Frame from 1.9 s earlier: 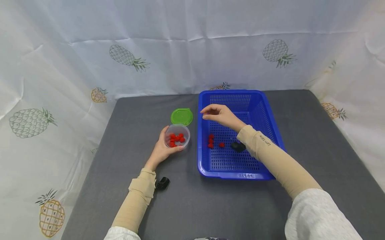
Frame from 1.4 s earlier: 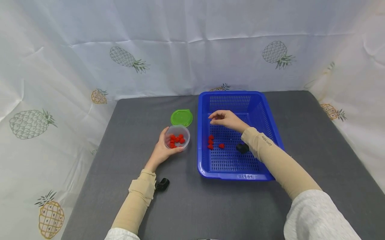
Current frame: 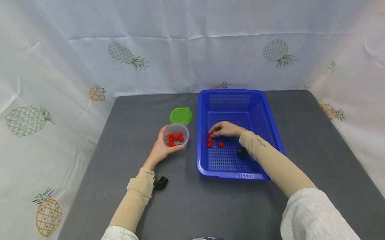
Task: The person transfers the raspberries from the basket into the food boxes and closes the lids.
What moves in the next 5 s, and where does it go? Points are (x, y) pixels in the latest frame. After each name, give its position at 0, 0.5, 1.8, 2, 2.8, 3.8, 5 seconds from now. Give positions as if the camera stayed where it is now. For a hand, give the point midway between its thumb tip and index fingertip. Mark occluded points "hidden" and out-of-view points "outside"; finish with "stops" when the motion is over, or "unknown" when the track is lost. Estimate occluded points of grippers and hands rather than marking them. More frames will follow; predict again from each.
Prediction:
red raspberry: (210, 135) (210, 135) (210, 126) (209, 123) (204, 112) (184, 112) (168, 127)
right hand: (211, 135) (210, 136) (210, 128) (209, 124) (204, 111) (183, 111) (167, 129)

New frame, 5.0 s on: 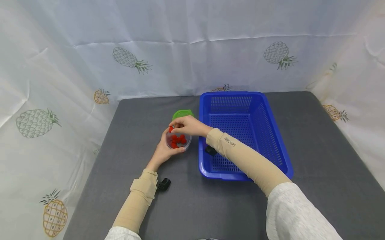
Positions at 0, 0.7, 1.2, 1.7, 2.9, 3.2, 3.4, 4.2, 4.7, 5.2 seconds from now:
red raspberry: (171, 129) (172, 135) stops
right hand: (169, 130) (170, 137) (170, 139) (171, 139) (177, 127) (184, 123) (191, 120) (208, 122) (212, 128) (212, 142)

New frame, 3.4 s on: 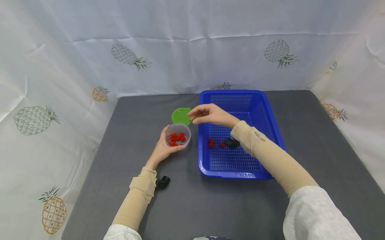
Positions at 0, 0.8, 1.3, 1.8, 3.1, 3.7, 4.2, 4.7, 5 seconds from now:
red raspberry: (211, 141) (211, 141) (211, 141) (211, 141) (212, 136) (210, 130) (209, 125) (209, 120) (208, 117)
right hand: (190, 119) (207, 120) (211, 127) (211, 140) (212, 137) (211, 131) (209, 126) (209, 122) (208, 118)

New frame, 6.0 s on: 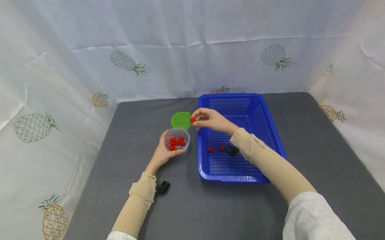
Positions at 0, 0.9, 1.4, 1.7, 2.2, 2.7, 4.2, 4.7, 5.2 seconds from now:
red raspberry: (192, 120) (179, 125) (175, 130) (174, 131) (176, 135) stops
right hand: (192, 121) (178, 128) (175, 132) (173, 134) (175, 136) (174, 134) (205, 125) (215, 139) (222, 148)

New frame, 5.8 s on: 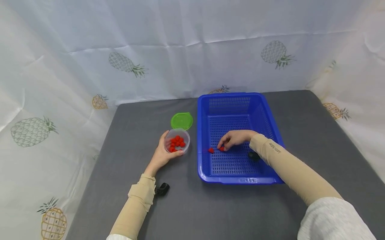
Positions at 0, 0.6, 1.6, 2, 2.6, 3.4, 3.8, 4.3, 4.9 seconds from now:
red raspberry: (222, 149) (222, 148) (217, 138) (213, 130) (194, 121) (178, 128) (180, 131) (181, 133) (185, 143)
right hand: (223, 151) (223, 151) (217, 139) (213, 132) (194, 122) (177, 130) (179, 133) (181, 136) (181, 136)

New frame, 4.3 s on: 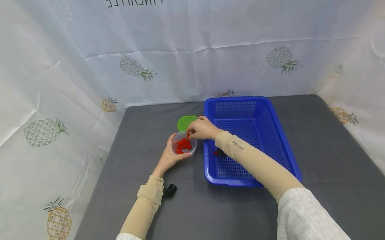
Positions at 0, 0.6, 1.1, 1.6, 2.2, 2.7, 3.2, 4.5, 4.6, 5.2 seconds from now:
red raspberry: (188, 135) (192, 145) stops
red raspberry: (216, 153) (216, 153) (216, 153) (216, 153) (216, 153) (216, 153) (216, 152) (216, 144) (215, 142) (215, 131)
right hand: (187, 138) (188, 138) (186, 133) (198, 125) (214, 140) (217, 150) (217, 154) (217, 146) (217, 145) (216, 132)

